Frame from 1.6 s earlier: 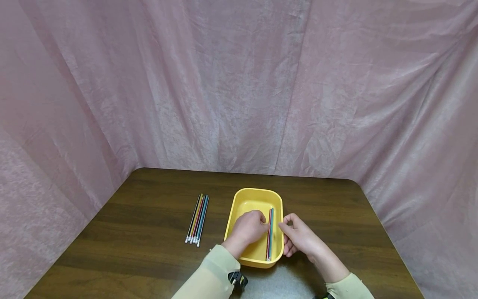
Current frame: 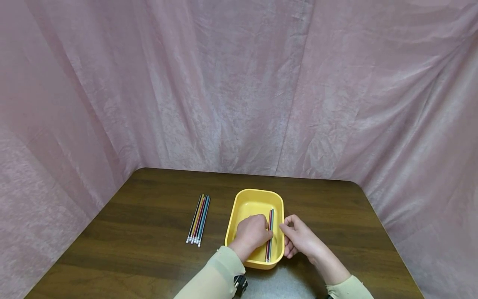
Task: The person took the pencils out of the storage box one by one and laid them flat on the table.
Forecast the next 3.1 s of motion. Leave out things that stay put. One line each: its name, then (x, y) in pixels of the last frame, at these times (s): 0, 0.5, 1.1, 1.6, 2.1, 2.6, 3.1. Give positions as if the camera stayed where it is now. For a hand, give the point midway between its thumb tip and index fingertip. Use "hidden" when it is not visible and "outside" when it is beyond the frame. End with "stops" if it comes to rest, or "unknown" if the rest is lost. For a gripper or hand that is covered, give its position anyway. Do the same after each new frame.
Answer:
red striped pencil: (269, 235) (268, 236) (266, 235) (265, 233) (263, 228) (257, 222) hidden
left hand: (265, 233) (264, 235) (263, 234) (263, 232) (261, 225) (254, 218) unknown

